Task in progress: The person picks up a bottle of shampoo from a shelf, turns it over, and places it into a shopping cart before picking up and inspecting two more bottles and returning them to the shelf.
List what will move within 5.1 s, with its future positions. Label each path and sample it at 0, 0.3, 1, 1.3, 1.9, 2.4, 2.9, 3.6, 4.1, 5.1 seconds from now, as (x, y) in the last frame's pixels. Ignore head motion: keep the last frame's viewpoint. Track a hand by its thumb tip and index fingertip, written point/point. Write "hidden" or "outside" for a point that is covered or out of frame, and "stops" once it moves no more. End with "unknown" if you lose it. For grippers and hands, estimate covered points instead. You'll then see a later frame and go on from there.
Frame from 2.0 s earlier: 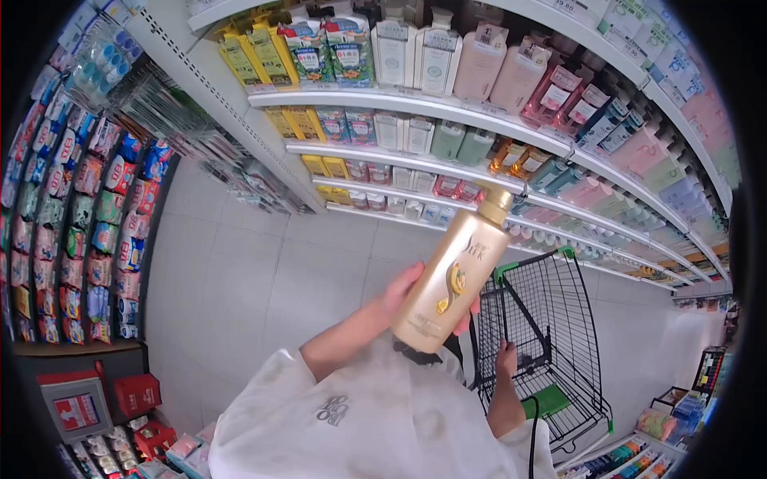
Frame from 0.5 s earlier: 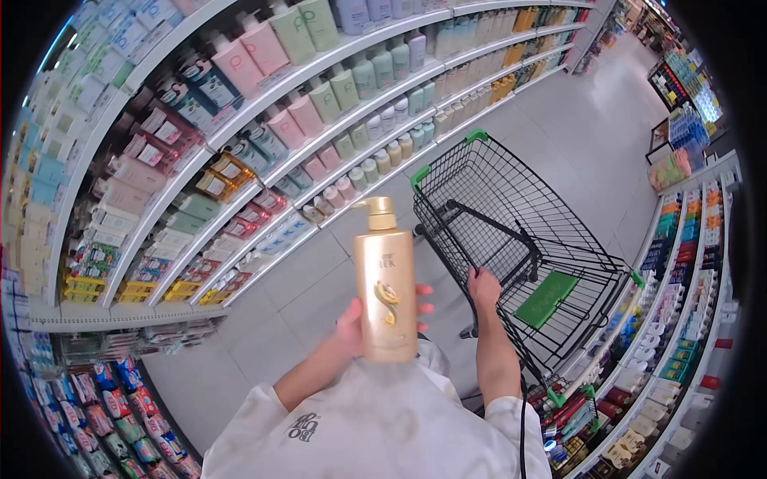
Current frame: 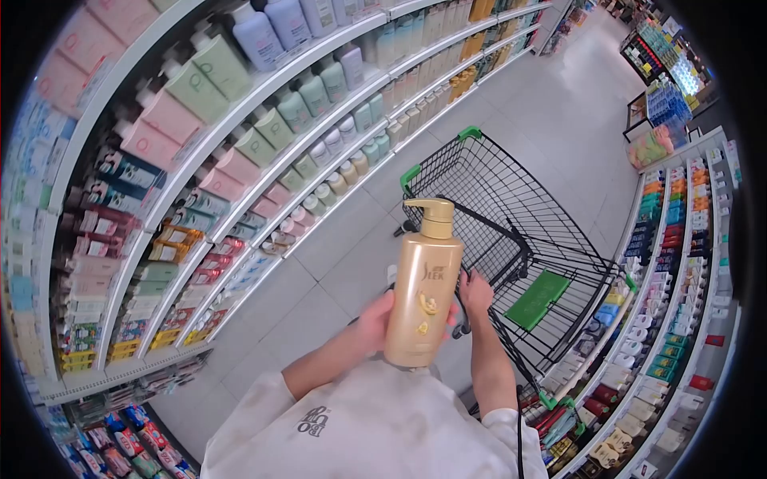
gold shampoo pump bottle: (423, 291) (475, 227) (508, 142) (564, 123) (592, 107) (600, 84) (591, 43) (599, 44) (615, 52) (595, 26)
black and green shopping cart: (509, 254) (517, 222) (546, 183) (563, 169) (584, 142) (590, 124) (588, 109) (598, 93) (607, 89) (604, 70)
left hand: (385, 286)/(449, 286) (451, 225)/(489, 227) (475, 128)/(523, 138) (541, 103)/(574, 127) (577, 92)/(599, 112) (586, 72)/(609, 93) (579, 35)/(600, 48) (588, 33)/(602, 45) (609, 42)/(617, 54) (587, 17)/(593, 24)
right hand: (463, 275)/(471, 281) (478, 246)/(487, 246) (513, 192)/(516, 199) (527, 174)/(529, 184) (557, 143)/(558, 149) (566, 125)/(569, 132) (559, 106)/(561, 111) (582, 95)/(584, 101) (592, 85)/(593, 91) (597, 73)/(599, 77)

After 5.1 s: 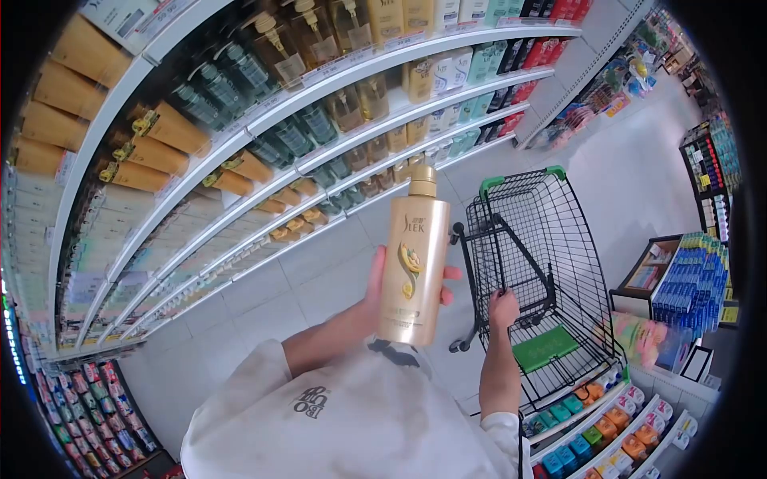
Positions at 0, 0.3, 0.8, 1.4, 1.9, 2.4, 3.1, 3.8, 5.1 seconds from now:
gold shampoo pump bottle: (413, 263) (427, 236) (510, 224) (566, 197) (559, 193) (553, 196) (524, 209) (462, 193) (436, 154)
black and green shopping cart: (537, 281) (553, 266) (571, 241) (585, 226) (587, 224) (588, 225) (582, 220) (568, 212) (561, 219)
left hand: (372, 237)/(442, 239) (386, 214)/(455, 214) (477, 202)/(524, 213) (542, 187)/(576, 191) (535, 181)/(566, 182) (527, 188)/(563, 184) (497, 208)/(532, 196) (444, 192)/(474, 190) (412, 153)/(448, 145)
right hand: (500, 290)/(504, 295) (514, 276)/(518, 281) (540, 244)/(538, 253) (550, 247)/(543, 253) (551, 247)/(549, 253) (547, 247)/(550, 244) (531, 200)/(532, 196) stops

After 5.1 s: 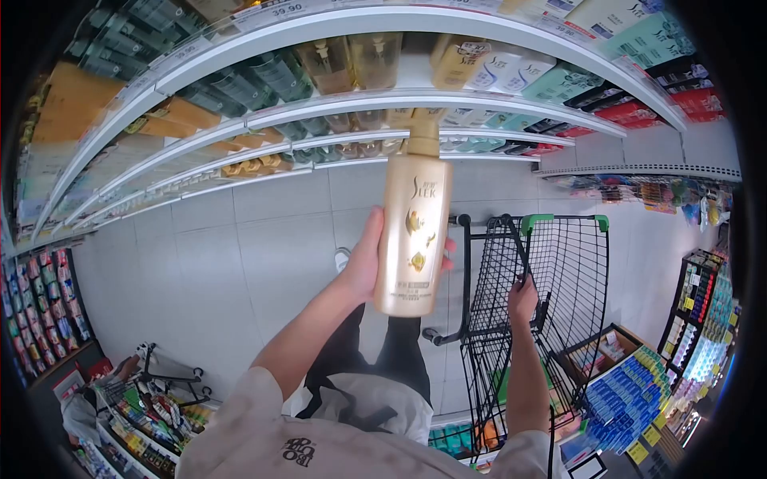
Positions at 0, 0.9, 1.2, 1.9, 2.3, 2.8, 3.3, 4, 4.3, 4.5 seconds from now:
gold shampoo pump bottle: (412, 223) (409, 167) (398, 213) (448, 139) (492, 152) (557, 211) (473, 298) (537, 210) (427, 266) (306, 292)
left hand: (374, 203)/(441, 213) (383, 148)/(433, 165) (370, 202)/(415, 207) (387, 106)/(481, 133) (440, 105)/(525, 120) (519, 181)/(557, 180) (449, 294)/(458, 285) (239, 264)/(244, 280) (245, 293)/(253, 247) (255, 350)/(291, 257)
right hand: (521, 283)/(523, 277) (522, 281)/(528, 275) (522, 281)/(529, 275) (520, 282)/(526, 277) (550, 290)/(551, 284) (555, 275)/(563, 217) (462, 341)/(474, 299) (493, 270)/(529, 212) (384, 342)/(440, 264) (308, 354)/(345, 288)

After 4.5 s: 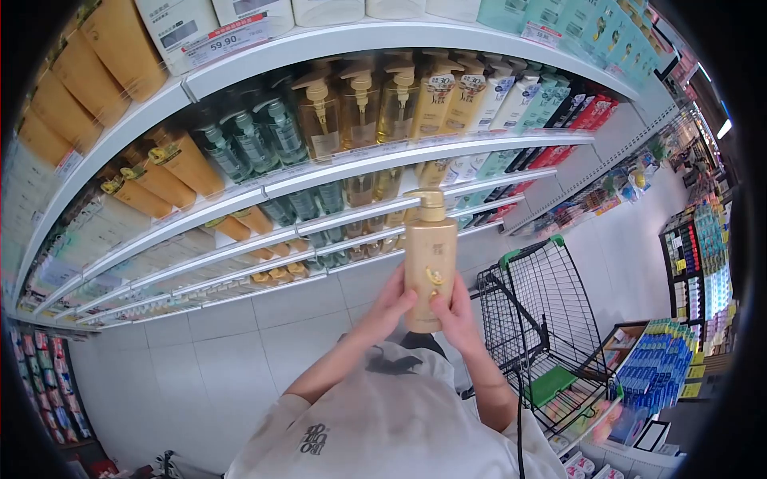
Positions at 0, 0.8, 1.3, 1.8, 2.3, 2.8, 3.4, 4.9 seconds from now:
gold shampoo pump bottle: (429, 266) (480, 268) (516, 321) (489, 351) (330, 424) (217, 444) (146, 391) (76, 378)
black and green shopping cart: (541, 333) (541, 333) (544, 328) (539, 333) (514, 344) (478, 352) (444, 360) (252, 397)
left hand: (416, 291)/(417, 258) (475, 283)/(483, 257) (518, 336)/(516, 314) (486, 373)/(479, 348) (312, 443)/(339, 410) (203, 460)/(228, 436) (134, 400)/(153, 386) (70, 381)/(80, 376)
right hand: (432, 296)/(438, 267) (515, 308)/(523, 299) (519, 327)/(512, 336) (515, 329)/(506, 338) (487, 338)/(485, 344) (446, 346)/(445, 355) (408, 354)/(412, 366) (202, 391)/(218, 398)

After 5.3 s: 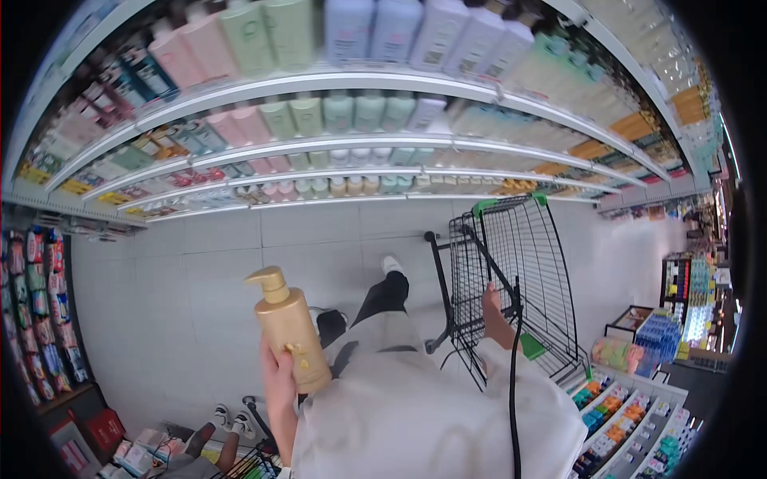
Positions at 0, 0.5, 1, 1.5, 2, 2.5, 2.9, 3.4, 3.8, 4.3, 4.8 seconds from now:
gold shampoo pump bottle: (292, 334) (162, 348) (107, 309) (79, 301) (61, 320) (60, 316) (49, 287) (49, 286) (54, 288) (74, 314) (83, 326)
black and green shopping cart: (513, 291) (431, 302) (353, 293) (278, 299) (279, 308) (198, 315) (191, 315) (195, 316) (196, 319) (199, 321) (206, 334)
left hand: (279, 349)/(277, 325) (148, 362)/(167, 340) (95, 317)/(115, 308) (70, 303)/(86, 298) (54, 324)/(65, 317) (54, 320)/(64, 312) (50, 297)/(51, 285) (50, 298)/(49, 280) (59, 301)/(48, 285) (76, 331)/(72, 308) (82, 343)/(82, 318)
right hand: (490, 280)/(489, 288) (408, 285)/(412, 297) (335, 281)/(344, 294) (263, 292)/(272, 299) (260, 306)/(269, 304) (185, 313)/(196, 316) (180, 315)/(187, 319) (183, 315)/(191, 316) (184, 316)/(192, 317) (186, 314)/(198, 317) (195, 319)/(204, 323)

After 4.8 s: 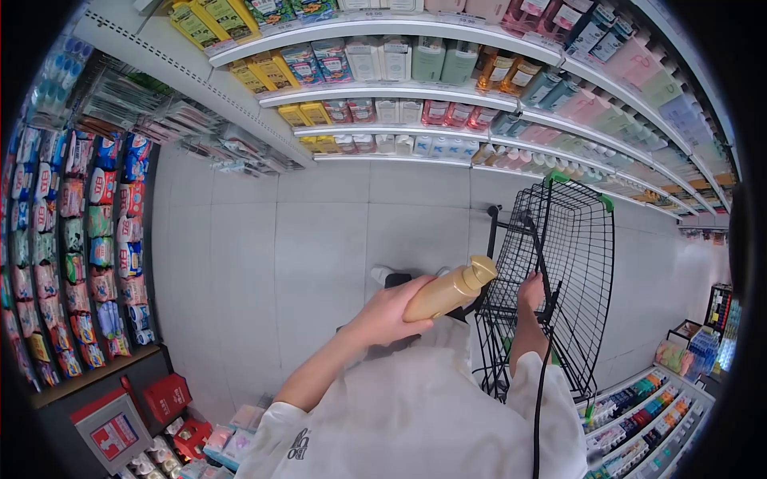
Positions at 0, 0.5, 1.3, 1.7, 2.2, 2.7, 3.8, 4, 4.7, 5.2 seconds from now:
gold shampoo pump bottle: (446, 292) (474, 301) (560, 344) (577, 340) (598, 310) (630, 240) (686, 209) (684, 229) (695, 283) (695, 274)
black and green shopping cart: (549, 285) (565, 295) (596, 310) (605, 310) (605, 300) (611, 274) (629, 263) (632, 269) (649, 287) (659, 285)
left hand: (431, 325)/(433, 277) (472, 335)/(465, 293) (553, 366)/(556, 331) (566, 366)/(571, 331) (598, 324)/(595, 293) (632, 247)/(629, 244) (694, 234)/(681, 208) (688, 242)/(681, 224) (700, 285)/(690, 277) (699, 262)/(693, 273)
right hand: (534, 271)/(536, 275) (550, 283)/(550, 291) (567, 301)/(567, 305) (575, 302)/(577, 306) (583, 300)/(585, 302) (593, 289)/(594, 291) (609, 277)/(609, 281) (611, 276)/(612, 278) (628, 277)/(629, 277) (639, 282)/(639, 282)

